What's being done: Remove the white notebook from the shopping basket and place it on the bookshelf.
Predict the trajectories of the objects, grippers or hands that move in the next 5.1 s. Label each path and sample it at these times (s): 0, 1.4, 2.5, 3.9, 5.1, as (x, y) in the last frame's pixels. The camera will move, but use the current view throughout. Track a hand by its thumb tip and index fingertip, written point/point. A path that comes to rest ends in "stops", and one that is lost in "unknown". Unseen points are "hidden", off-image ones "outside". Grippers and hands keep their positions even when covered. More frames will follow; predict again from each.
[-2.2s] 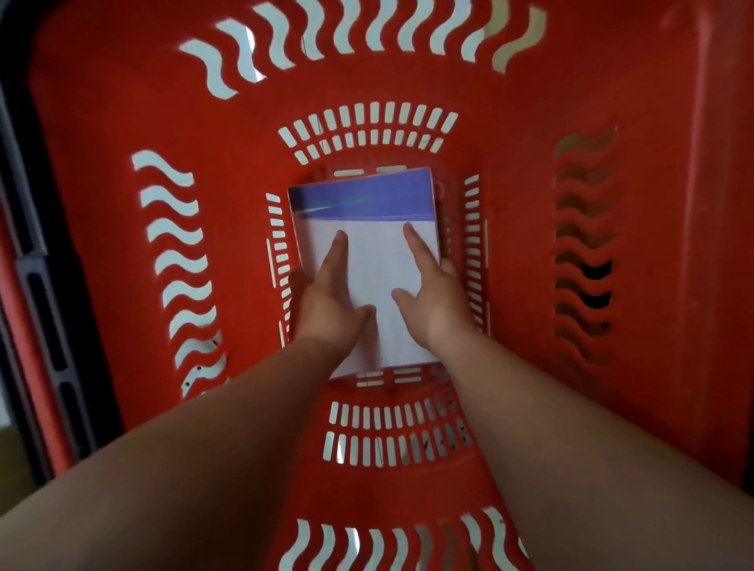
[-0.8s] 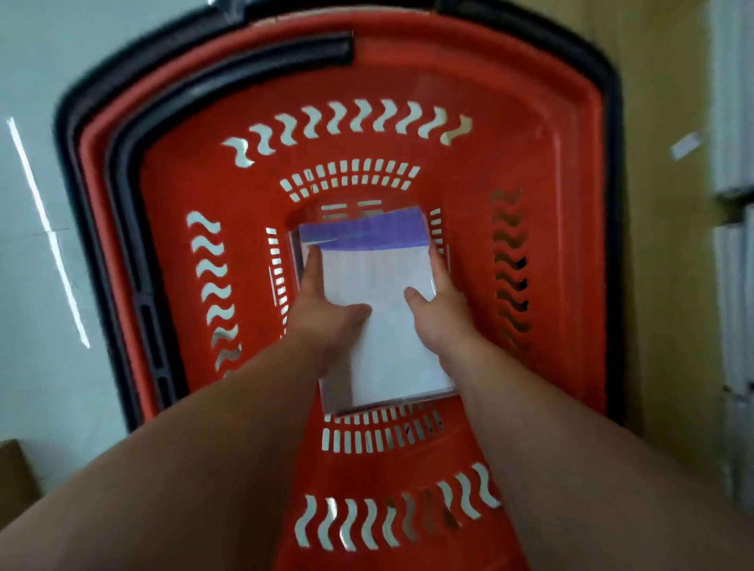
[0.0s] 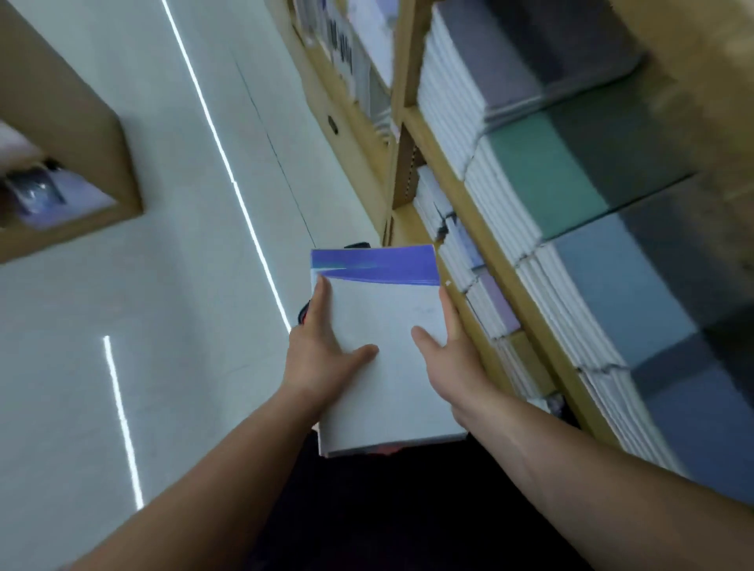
white notebook with purple top band: (383, 347) (545, 163) (552, 128) (584, 144) (584, 144)
left hand: (375, 344)/(319, 273) (517, 159)/(552, 98) (475, 135)/(505, 102) (403, 286)/(383, 264) (382, 360)/(358, 350)
right hand: (414, 324)/(444, 281) (596, 208)/(642, 201) (536, 210)/(594, 222) (460, 321)/(476, 300) (388, 367)/(397, 351)

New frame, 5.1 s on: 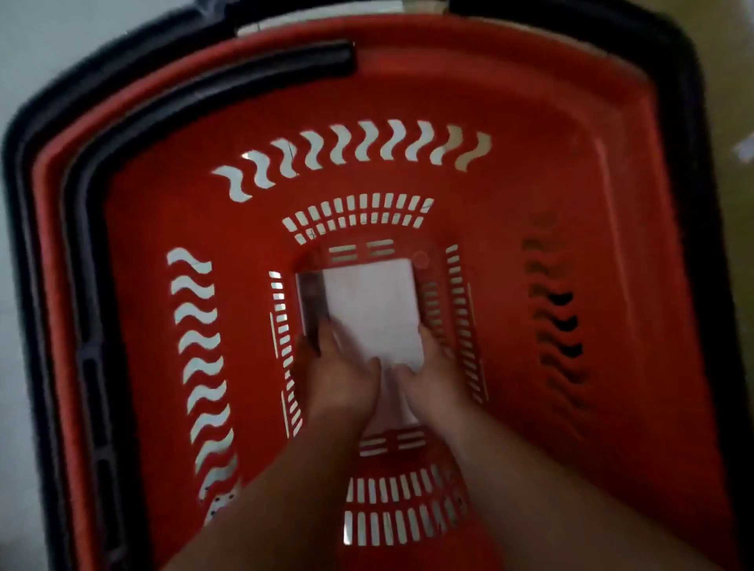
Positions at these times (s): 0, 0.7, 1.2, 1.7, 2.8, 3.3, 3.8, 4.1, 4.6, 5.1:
white notebook with gray spine: (364, 339) (372, 343) (419, 411) hidden hidden hidden hidden hidden hidden hidden
left hand: (379, 350)/(325, 311) (360, 348)/(310, 310) (346, 382)/(275, 253) unknown
right hand: (390, 365)/(417, 327) (414, 334)/(434, 298) (489, 430)/(539, 363) unknown

